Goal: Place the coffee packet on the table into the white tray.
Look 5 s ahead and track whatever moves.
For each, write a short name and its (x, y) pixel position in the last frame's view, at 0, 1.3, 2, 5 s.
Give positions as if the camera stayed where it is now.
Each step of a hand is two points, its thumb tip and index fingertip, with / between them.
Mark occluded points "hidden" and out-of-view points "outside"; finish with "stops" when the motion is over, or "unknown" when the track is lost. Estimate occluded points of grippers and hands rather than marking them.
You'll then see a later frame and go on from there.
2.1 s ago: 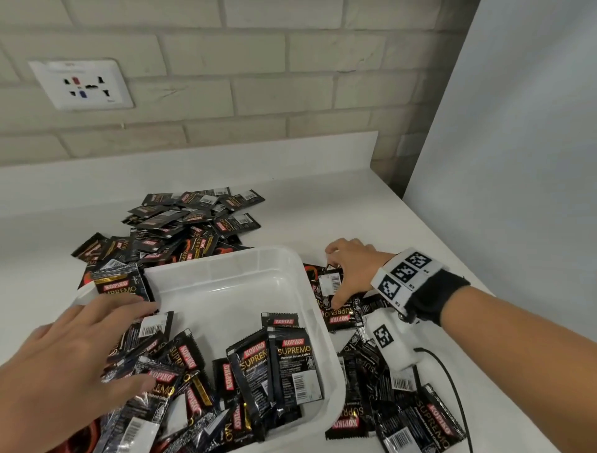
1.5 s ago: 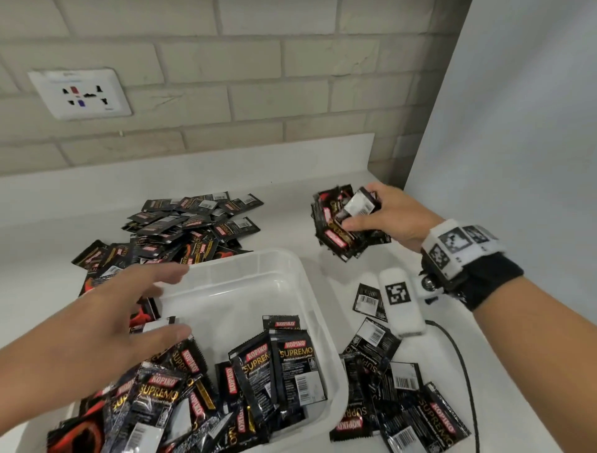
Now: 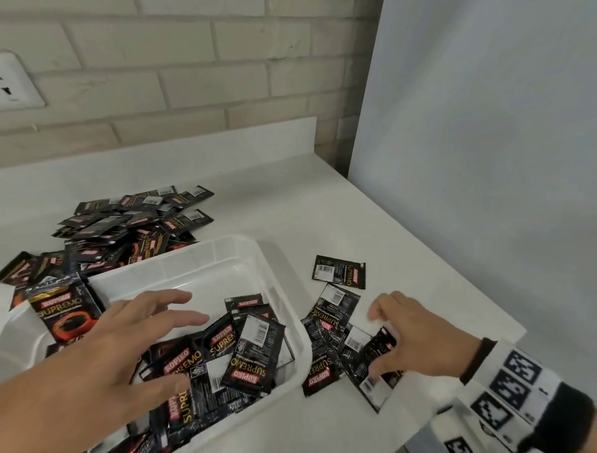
small bunch of black coffee packets: (373, 362) (347, 270) (347, 286) (202, 355)
left hand: (188, 378)/(214, 313) (197, 382)/(242, 288) (187, 368)/(223, 287) unknown
right hand: (359, 373)/(363, 315) (325, 250)/(338, 244) (334, 283)/(339, 268) (316, 391)/(282, 323)

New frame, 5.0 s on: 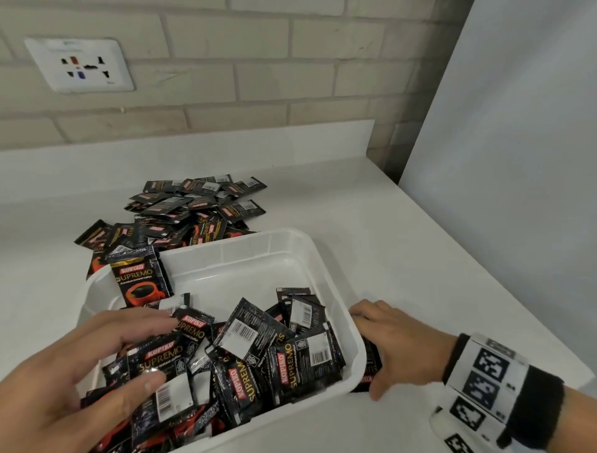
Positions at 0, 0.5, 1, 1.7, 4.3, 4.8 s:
black coffee packet: (369, 364) (373, 268) (312, 348) stops
right hand: (361, 395)/(329, 322) (355, 310)/(345, 236) (293, 305)/(260, 265) (227, 220)/(201, 198) (394, 279)/(376, 241) (402, 305)/(373, 262)

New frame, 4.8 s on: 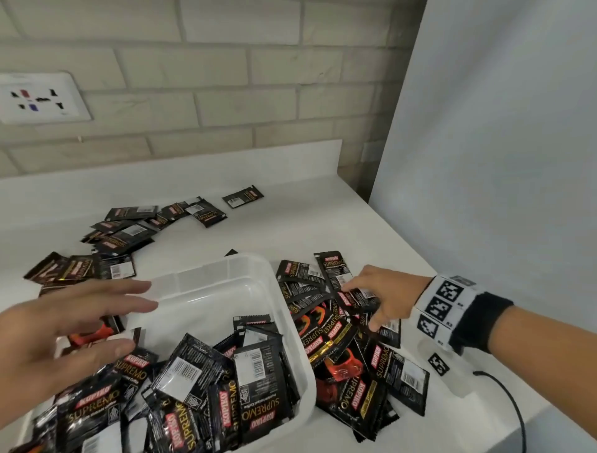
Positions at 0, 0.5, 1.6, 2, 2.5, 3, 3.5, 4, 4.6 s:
bunch of black and red coffee packets: (322, 329) (322, 329) (316, 320) (332, 309) (328, 258) (317, 259) (283, 267) (194, 294) (171, 367)
right hand: (365, 328)/(338, 284) (367, 302)/(345, 293) (311, 341)/(314, 284) (337, 318)/(334, 308) (330, 266)/(326, 250) (316, 274)/(315, 246) (309, 271)/(313, 269) (417, 402)/(399, 370) (414, 376)/(419, 370)

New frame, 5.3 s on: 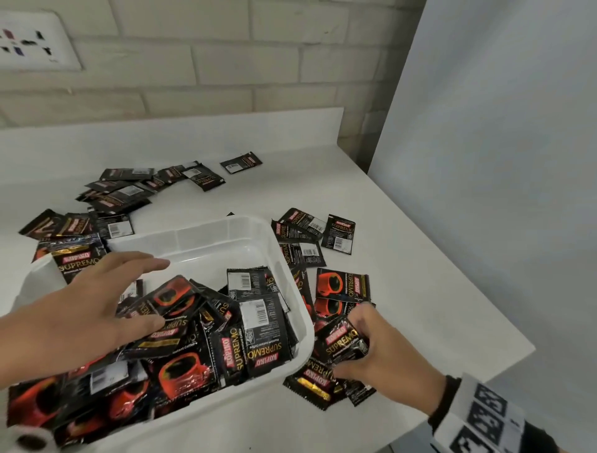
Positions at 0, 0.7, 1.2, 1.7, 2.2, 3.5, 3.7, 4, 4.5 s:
stack of black and red coffee packets: (334, 360) (347, 363) (364, 300) (347, 295) (339, 313) (317, 274) (325, 269) (283, 220) (137, 305)
left hand: (154, 329)/(172, 260) (157, 330)/(179, 257) (162, 326)/(182, 255) (153, 331)/(177, 259) (184, 330)/(195, 260) (185, 338)/(205, 259) (218, 306)/(221, 263) (277, 240)/(265, 214) (118, 337)/(143, 280)
right hand: (327, 369)/(340, 331) (334, 374)/(343, 336) (356, 318)/(353, 262) (345, 311)/(350, 273) (331, 337)/(343, 301) (303, 291)/(302, 271) (311, 284)/(310, 265) (259, 216)/(272, 192) (295, 234)/(311, 193)

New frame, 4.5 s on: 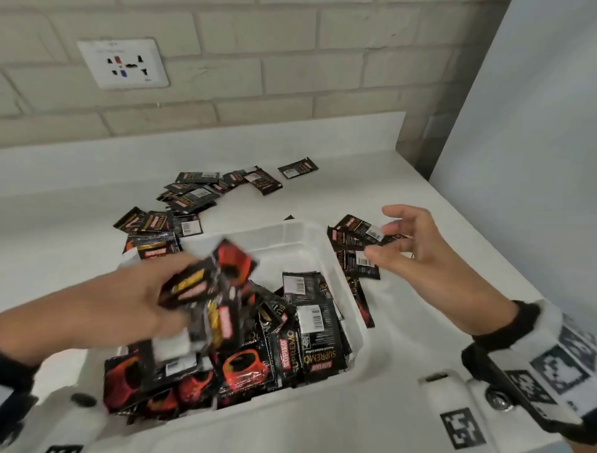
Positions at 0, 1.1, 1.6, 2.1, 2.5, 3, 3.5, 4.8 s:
stack of black and red coffee packets: (207, 299) (223, 286) stops
several black coffee packets: (359, 245) hidden hidden hidden hidden hidden hidden (205, 313)

